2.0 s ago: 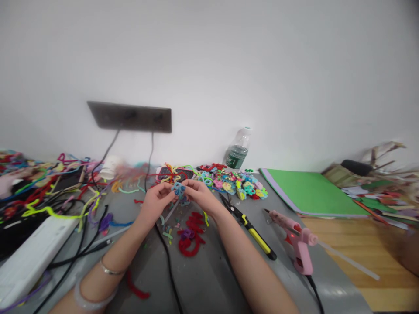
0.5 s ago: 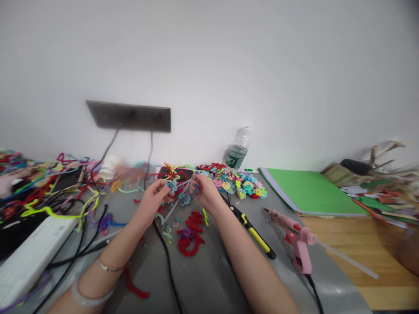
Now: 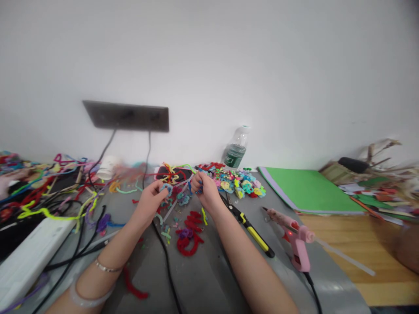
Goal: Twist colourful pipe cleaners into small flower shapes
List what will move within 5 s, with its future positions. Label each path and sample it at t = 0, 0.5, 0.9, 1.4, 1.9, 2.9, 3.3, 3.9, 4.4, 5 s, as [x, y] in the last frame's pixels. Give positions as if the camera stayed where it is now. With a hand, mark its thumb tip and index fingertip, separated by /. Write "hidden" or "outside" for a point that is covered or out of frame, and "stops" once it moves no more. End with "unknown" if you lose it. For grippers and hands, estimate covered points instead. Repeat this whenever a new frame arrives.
light blue pipe cleaner flower: [168, 188] [166, 189] [167, 182] [183, 213] stops
pale yellow pipe cleaner: hidden hidden hidden hidden hidden hidden hidden [173, 177] [175, 188] [187, 165]
tangle of red, orange and yellow pipe cleaners: [171, 172] [171, 172] [171, 172] [171, 172] [171, 172] [170, 175] [162, 170] [170, 178] [169, 176] [169, 170]
left hand: [171, 190]/[161, 194] [172, 192]/[164, 196] [168, 183]/[163, 185] [175, 197]/[176, 198] [169, 191]/[173, 190] [159, 187]/[159, 187] [158, 180]/[157, 178] [168, 192]/[166, 183] [169, 185]/[170, 180] [162, 185]/[163, 177]
right hand: [195, 168]/[202, 182] [191, 171]/[199, 184] [193, 171]/[199, 183] [193, 171]/[200, 182] [194, 171]/[199, 182] [194, 170]/[199, 183] [189, 174]/[188, 181] [186, 179]/[181, 174] [184, 183]/[175, 178] [196, 173]/[193, 162]

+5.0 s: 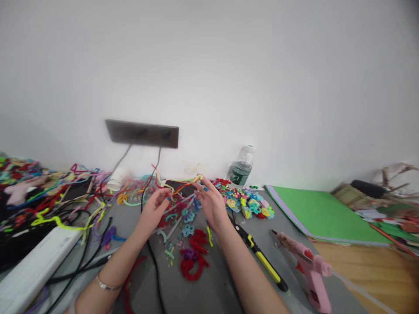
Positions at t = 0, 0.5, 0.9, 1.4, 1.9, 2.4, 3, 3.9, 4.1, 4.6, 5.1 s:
pale yellow pipe cleaner: [195, 181] [196, 190] [193, 192] [187, 204] [194, 189] [185, 200] [188, 200] [187, 199] [188, 198] [201, 194] [200, 191]
translucent glue stick: [183, 201] [183, 201] [183, 201] [183, 201] [183, 201] hidden hidden hidden hidden hidden [173, 206]
left hand: [169, 199]/[171, 191] [162, 199]/[166, 192] [173, 206]/[175, 198] [165, 196]/[169, 192] [161, 197]/[169, 196] [172, 208]/[182, 212] [177, 207]/[184, 203] [176, 203]/[179, 210] [173, 203]/[178, 210] [183, 216]/[189, 222] [169, 208]/[175, 207]
right hand: [203, 189]/[200, 178] [202, 192]/[203, 181] [203, 191]/[205, 179] [198, 195]/[193, 190] [202, 193]/[201, 181] [190, 195]/[187, 197] [193, 191]/[190, 200] [194, 190]/[192, 200] [198, 188]/[194, 195] [205, 184]/[204, 189] [202, 186]/[200, 193]

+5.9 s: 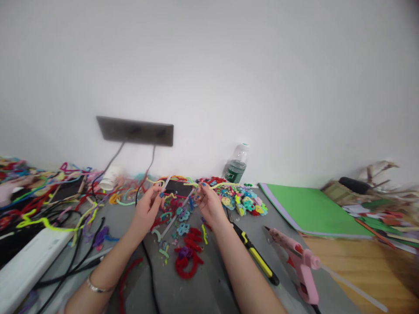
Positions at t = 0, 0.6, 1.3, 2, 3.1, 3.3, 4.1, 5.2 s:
pale yellow pipe cleaner: [198, 185] [204, 189] [192, 208] [188, 211] [186, 211] [186, 207] [184, 200] [183, 199]
translucent glue stick: [165, 186] [175, 190] [197, 220] [194, 229] [195, 225] [192, 219] [176, 196] [175, 190]
left hand: [163, 195]/[163, 193] [172, 200]/[173, 197] [176, 221]/[184, 220] [181, 221]/[177, 227] [183, 225]/[177, 229] [182, 220]/[172, 230] [169, 202]/[161, 215] [166, 198]/[159, 212]
right hand: [200, 183]/[201, 184] [208, 177]/[208, 187] [191, 189]/[193, 202] [183, 195]/[189, 210] [180, 198]/[186, 213] [182, 196]/[183, 207] [178, 205]/[177, 205] [181, 198]/[187, 204]

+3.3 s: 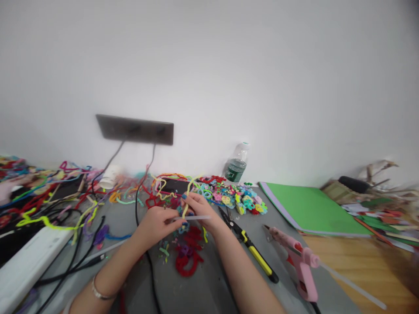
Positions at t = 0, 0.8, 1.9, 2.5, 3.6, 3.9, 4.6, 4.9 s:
pale yellow pipe cleaner: [186, 206] [184, 199] [183, 198] [177, 199] [176, 193] [173, 195] [181, 215] [175, 203]
translucent glue stick: [192, 218] [176, 195] [175, 189] [177, 210] [174, 188] [172, 188] [185, 218] [177, 202]
left hand: [183, 219]/[172, 229] [169, 200]/[161, 214] [166, 197]/[159, 210] [176, 214]/[161, 225] [165, 196]/[160, 209] [164, 196]/[156, 209] [173, 222]/[155, 227] [169, 206]/[158, 218]
right hand: [183, 195]/[183, 206] [178, 203]/[177, 204] [181, 197]/[187, 203] [179, 202]/[180, 206] [183, 198]/[187, 201] [178, 202]/[179, 204] [182, 203]/[183, 204] [179, 204]/[182, 207]

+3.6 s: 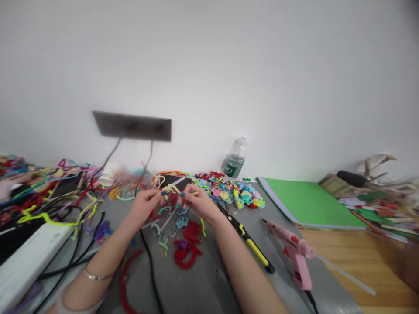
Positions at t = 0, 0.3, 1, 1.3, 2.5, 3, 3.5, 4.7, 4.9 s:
pale yellow pipe cleaner: [174, 188] [172, 190] [179, 210] [173, 198] [177, 217] [172, 190] [171, 191] [175, 197] [172, 192]
translucent glue stick: [173, 184] [171, 184] [183, 212] [175, 197] [183, 216] [175, 188] [174, 190] [173, 197] hidden
left hand: [163, 191]/[159, 205] [162, 192]/[155, 204] [172, 217]/[154, 222] [167, 202]/[157, 213] [171, 222]/[150, 228] [164, 194]/[156, 206] [166, 197]/[155, 208] [167, 199]/[157, 211] [164, 196]/[157, 207]
right hand: [181, 193]/[186, 196] [177, 197]/[177, 199] [180, 198]/[182, 200] [178, 200]/[181, 203] [182, 208]/[186, 208] [179, 194]/[178, 195] [186, 192]/[182, 196] [181, 191]/[180, 192] [179, 194]/[179, 193]

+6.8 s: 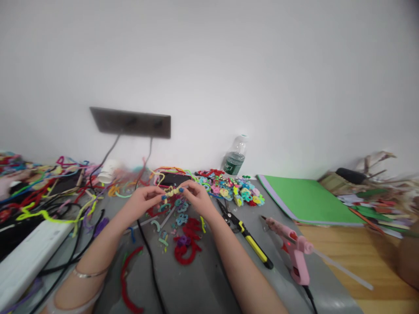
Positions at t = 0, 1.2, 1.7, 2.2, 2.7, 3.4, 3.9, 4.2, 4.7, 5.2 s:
left hand: [165, 197]/[166, 198] [170, 198]/[170, 199] [170, 197]/[170, 195] [171, 197]/[172, 195] [171, 196]/[171, 195] [170, 195]/[173, 195] [173, 196]/[172, 195] [171, 197]/[172, 197] [171, 198]/[172, 200] [170, 197]/[173, 194]
right hand: [179, 188]/[179, 191] [174, 195]/[176, 194] [177, 192]/[178, 188] [179, 197]/[179, 194] [176, 193]/[178, 190] [178, 190]/[179, 189] [178, 190]/[179, 189] [177, 191]/[179, 191] [174, 195]/[176, 195] [180, 188]/[179, 188]

